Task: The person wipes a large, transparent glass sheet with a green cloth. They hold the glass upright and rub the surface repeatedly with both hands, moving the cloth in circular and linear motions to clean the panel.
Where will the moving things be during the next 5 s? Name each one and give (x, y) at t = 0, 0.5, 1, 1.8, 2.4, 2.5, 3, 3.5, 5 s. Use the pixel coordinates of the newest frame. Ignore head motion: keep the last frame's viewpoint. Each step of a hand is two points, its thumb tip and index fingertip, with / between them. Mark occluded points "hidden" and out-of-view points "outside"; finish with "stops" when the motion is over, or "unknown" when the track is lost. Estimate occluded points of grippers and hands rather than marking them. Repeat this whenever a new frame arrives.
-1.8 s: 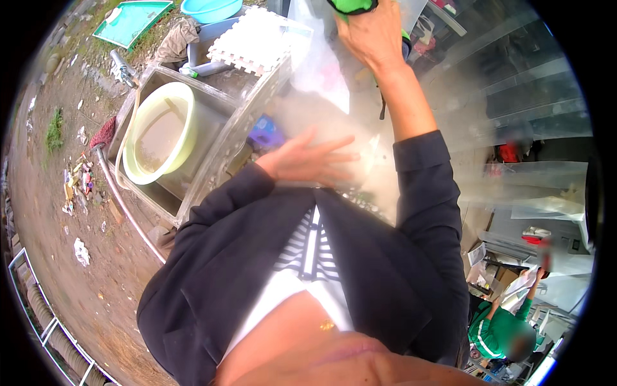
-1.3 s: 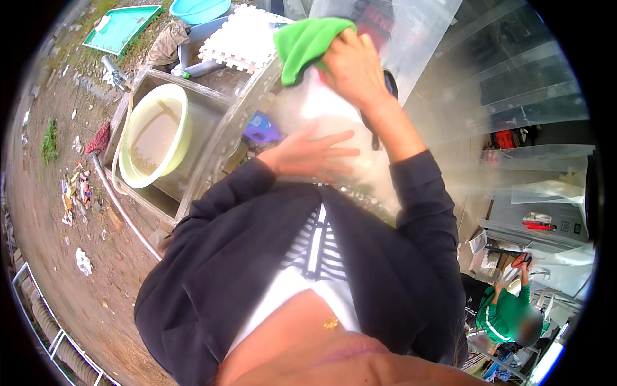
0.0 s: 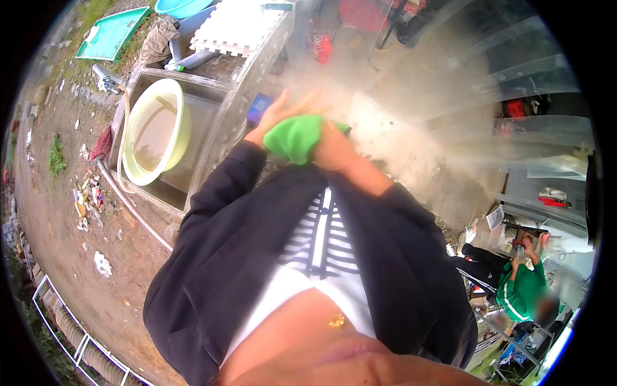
green and dark grey cloth: (294, 138) (331, 42) (368, 152) (369, 103) (372, 173) (374, 173) (342, 167) (325, 153) (339, 202)
transparent plastic curtain strip: (323, 82) (318, 93) (327, 99) (358, 101) (311, 131) (307, 134) (318, 87) (327, 76) (391, 153)
left hand: (289, 88)/(325, 96) (319, 104)/(339, 110) (328, 111)/(341, 121) (357, 158)/(368, 144) (307, 154)/(331, 159) (303, 157)/(325, 162) (302, 155)/(326, 163) (310, 164)/(328, 178) (360, 147)/(397, 149)
right hand: (310, 144)/(306, 140) (328, 72)/(329, 61) (369, 161)/(368, 145) (357, 150)/(359, 126) (386, 162)/(385, 156) (389, 165)/(392, 155) (337, 171)/(344, 159) (284, 191)/(289, 171) (334, 232)/(338, 220)

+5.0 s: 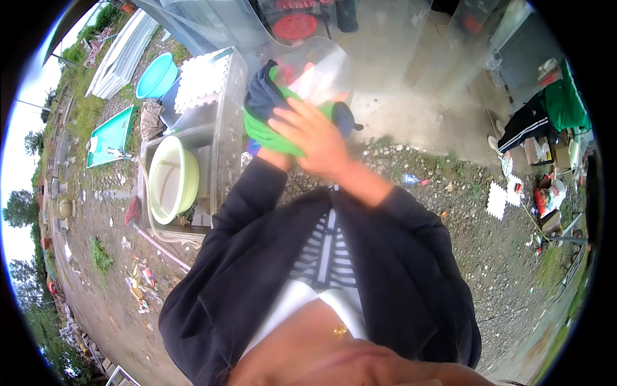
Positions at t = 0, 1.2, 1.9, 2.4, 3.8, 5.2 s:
green and dark grey cloth: (272, 111) (357, 83) (322, 76) (259, 131) (320, 163) (254, 26)
transparent plastic curtain strip: (308, 72) (301, 103) (289, 100) (309, 92) (278, 102) (232, 85)
left hand: (284, 83)/(310, 67) (270, 78)/(297, 55) (264, 76)/(304, 60) (305, 103)/(314, 75) (263, 151)/(275, 149) (252, 167)/(262, 168)
right hand: (293, 145)/(276, 121) (359, 55)/(356, 55) (309, 60)/(309, 42) (276, 155)/(261, 146) (319, 162)/(316, 156) (236, 33)/(224, 25)

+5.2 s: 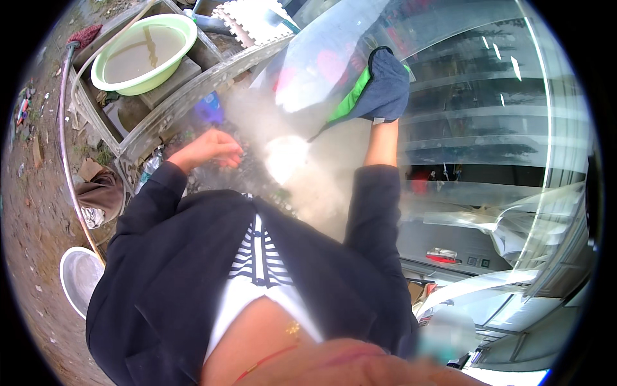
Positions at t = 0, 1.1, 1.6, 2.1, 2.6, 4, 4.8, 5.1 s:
green and dark grey cloth: (378, 89) (333, 115) (267, 187) (348, 174) (370, 86) (260, 148) (385, 75) (270, 137)
transparent plastic curtain strip: (308, 82) (290, 102) (302, 118) (317, 110) (324, 106) (320, 90) (328, 103) (330, 92)
left hand: (238, 146)/(240, 153) (238, 144)/(240, 151) (246, 138)/(247, 143) (260, 147)/(262, 151) (263, 168)/(264, 165) (242, 151)/(249, 148) (254, 174)/(256, 181) (242, 165)/(245, 172)
right hand: (367, 73)/(372, 59) (366, 95)/(357, 86) (265, 188)/(266, 185) (362, 180)/(354, 164) (400, 44)/(422, 27) (290, 159)/(299, 139) (436, 87)/(428, 64) (295, 118)/(272, 112)

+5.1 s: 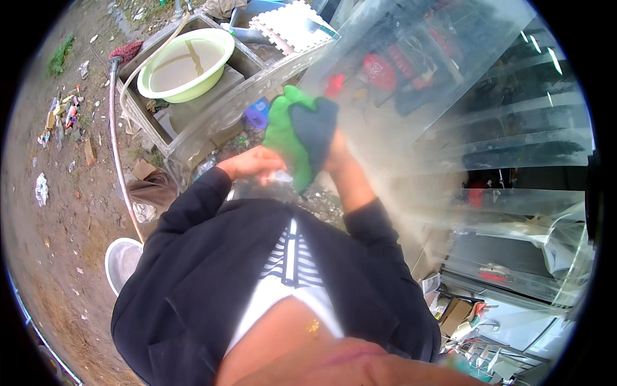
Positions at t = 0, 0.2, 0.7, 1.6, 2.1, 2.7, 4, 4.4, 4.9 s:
green and dark grey cloth: (301, 133) (305, 150) (393, 70) (313, 213) (373, 193) (332, 212) (359, 169) (350, 177) (356, 193)
transparent plastic curtain strip: (362, 87) (367, 101) (363, 99) (328, 159) (346, 172) (329, 160) (376, 152) (358, 146) (364, 169)
left hand: (280, 163)/(284, 170) (288, 172)/(292, 181) (292, 171)/(296, 179) (310, 141)/(313, 145) (337, 164)/(340, 169) (326, 85)/(342, 90) (381, 99)/(405, 96) (336, 53)/(387, 68) (350, 93)/(389, 101)
right hand: (324, 113)/(302, 110) (328, 129)/(305, 127) (427, 65)/(408, 47) (311, 217)/(310, 215) (386, 181)/(378, 177) (332, 210)/(332, 203) (342, 165)/(357, 151) (370, 176)/(358, 166) (366, 188)/(362, 176)

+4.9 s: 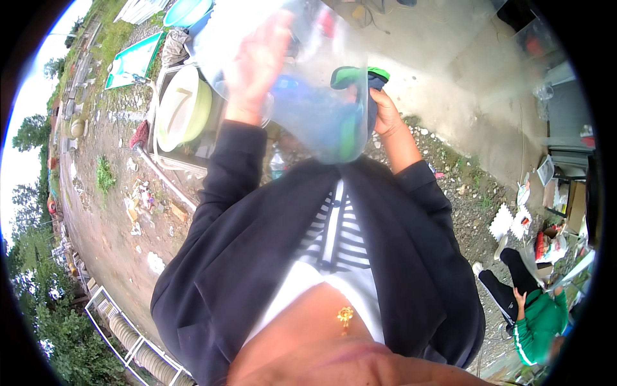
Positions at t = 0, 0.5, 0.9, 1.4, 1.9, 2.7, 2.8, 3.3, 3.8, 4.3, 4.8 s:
green and dark grey cloth: (359, 101) (401, 67) (311, 65) (303, 90) (326, 60) (291, 79) (299, 77) (379, 74) (388, 112) (375, 121) (350, 118)
transparent plastic curtain strip: (299, 77) (304, 73) (301, 90) (301, 53) (284, 69) (291, 39) (281, 61) (310, 81) (322, 78) (325, 44) (324, 31)
left hand: (204, 47)/(237, 14) (330, 63)/(331, 32) (290, 52)/(315, 38) (270, 40)/(298, 15) (263, 47)/(289, 26) (285, 45)/(298, 28) (299, 56)/(303, 35) (311, 61)/(326, 49) (320, 71)/(331, 63) (292, 98)/(309, 103) (302, 107)/(314, 114)
right hand: (364, 90)/(353, 81) (391, 68)/(395, 50) (293, 82)/(284, 40) (279, 133)/(258, 91) (330, 37)/(327, 7) (286, 94)/(260, 55) (315, 54)/(296, 19) (389, 39)/(352, 44) (388, 85)/(375, 89) (378, 98)/(373, 101) (352, 91)/(354, 102)

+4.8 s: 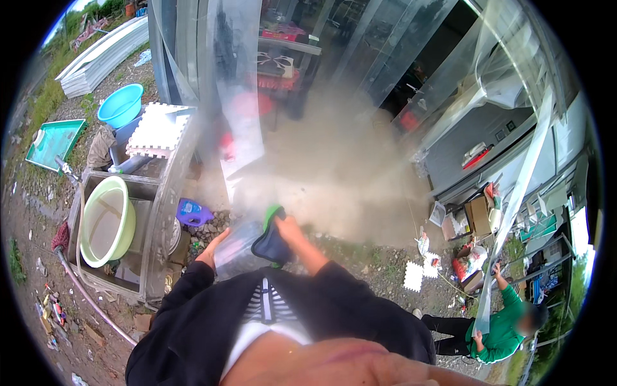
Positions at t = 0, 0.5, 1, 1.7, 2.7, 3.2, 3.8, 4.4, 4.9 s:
green and dark grey cloth: (273, 237) (279, 253) (267, 250) (235, 221) (263, 135) (264, 128) (246, 125) (262, 115) (277, 73)
transparent plastic curtain strip: hidden hidden hidden (178, 65) (178, 65) (186, 54) (193, 63) (164, 86) (152, 108)
left hand: (226, 230)/(236, 236) (221, 246)/(218, 247) (211, 249)/(211, 246) (206, 217)/(204, 213) (184, 97)/(179, 101) (185, 51)/(168, 59) (188, 62)/(197, 63) (160, 87)/(171, 66) (143, 91)/(149, 74)
right hand: (273, 214)/(274, 224) (284, 242)/(289, 244) (266, 242)/(271, 245) (237, 200)/(242, 209) (270, 118)/(264, 124) (270, 116)/(267, 121) (251, 112)/(249, 117) (271, 94)/(263, 101) (295, 59)/(285, 54)

